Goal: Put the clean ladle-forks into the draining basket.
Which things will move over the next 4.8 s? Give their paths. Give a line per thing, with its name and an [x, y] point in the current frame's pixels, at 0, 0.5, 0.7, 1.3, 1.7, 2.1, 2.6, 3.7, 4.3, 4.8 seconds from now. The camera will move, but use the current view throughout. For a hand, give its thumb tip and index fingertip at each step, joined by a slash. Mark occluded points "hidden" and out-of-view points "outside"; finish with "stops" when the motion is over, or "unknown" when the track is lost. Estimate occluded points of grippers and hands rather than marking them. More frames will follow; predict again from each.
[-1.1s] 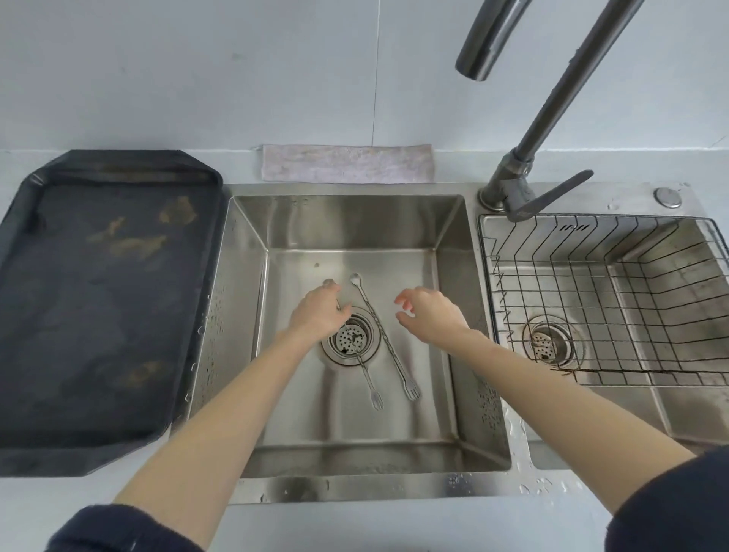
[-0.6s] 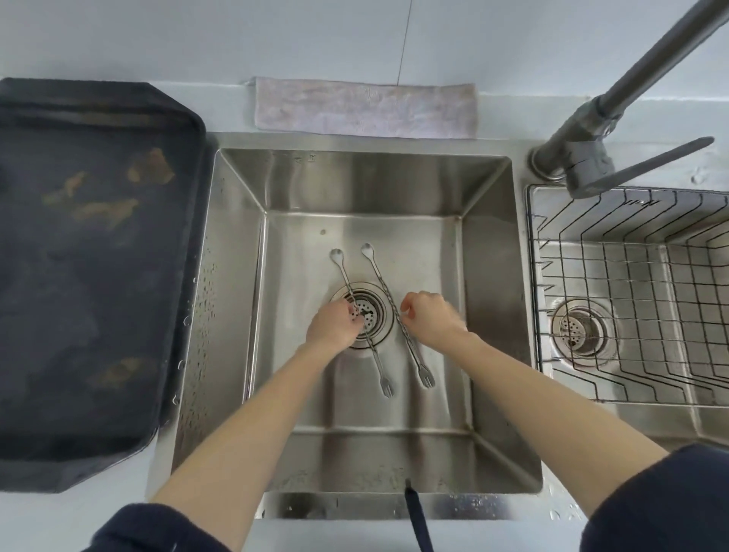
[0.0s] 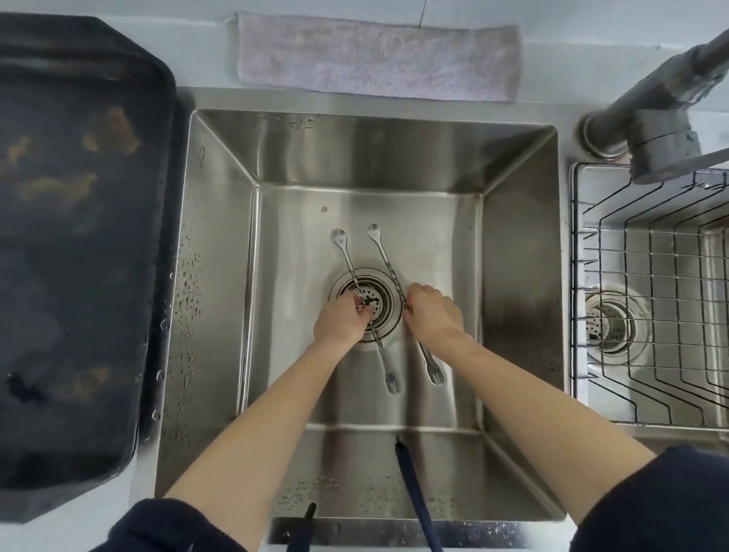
twisted steel ladle-fork: [406, 305] [406, 302] [405, 299] [409, 274] [476, 273] [633, 305] outside [680, 291] [671, 286] [680, 288]
twisted steel ladle-fork: [367, 312] [367, 313] [363, 314] [365, 313] [376, 324] [418, 333] [480, 327] [481, 312] stops
left hand: [369, 302]/[356, 301] [368, 306]/[363, 315] [362, 308]/[364, 318] [362, 305]/[369, 318] [377, 317]/[384, 322] [419, 320]/[430, 335] [477, 310]/[498, 329] [489, 300]/[492, 300] stops
right hand: [415, 305]/[415, 297] [414, 302]/[414, 294] [414, 297]/[413, 289] [423, 283]/[411, 272] [492, 281]/[473, 263] [656, 313]/[631, 291] outside [701, 285]/[679, 280] [698, 281]/[669, 272] [703, 282]/[678, 270]

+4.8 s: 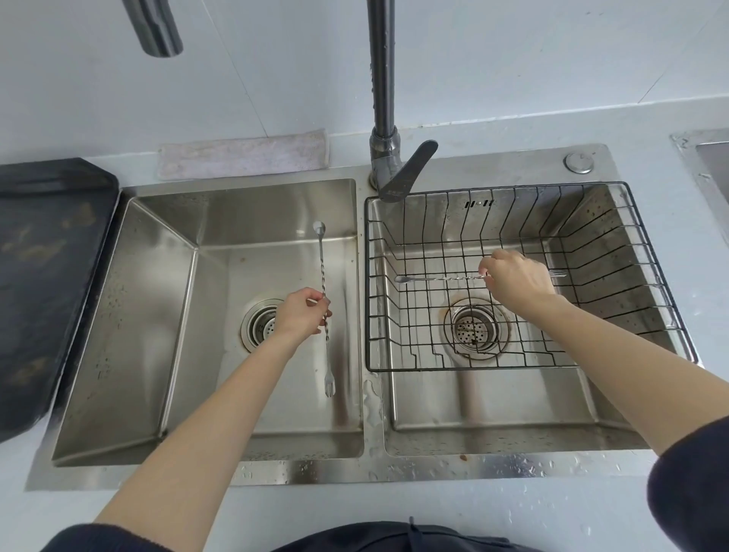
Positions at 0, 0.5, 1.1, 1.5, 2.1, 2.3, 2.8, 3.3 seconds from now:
twisted steel ladle-fork: [325, 310] [312, 296] [318, 280] [362, 268] [496, 281] [511, 289] [508, 312] [502, 312]
left hand: [324, 297]/[328, 297] [309, 284]/[310, 286] [316, 266]/[313, 271] [341, 261]/[348, 252] [412, 309]/[381, 259] stops
right hand: [493, 269]/[484, 265] [417, 245]/[413, 248] [314, 290]/[329, 285] [367, 274]/[368, 269] [497, 283]/[496, 281] [516, 290]/[512, 290] [517, 309]/[510, 310] [508, 308]/[507, 308]

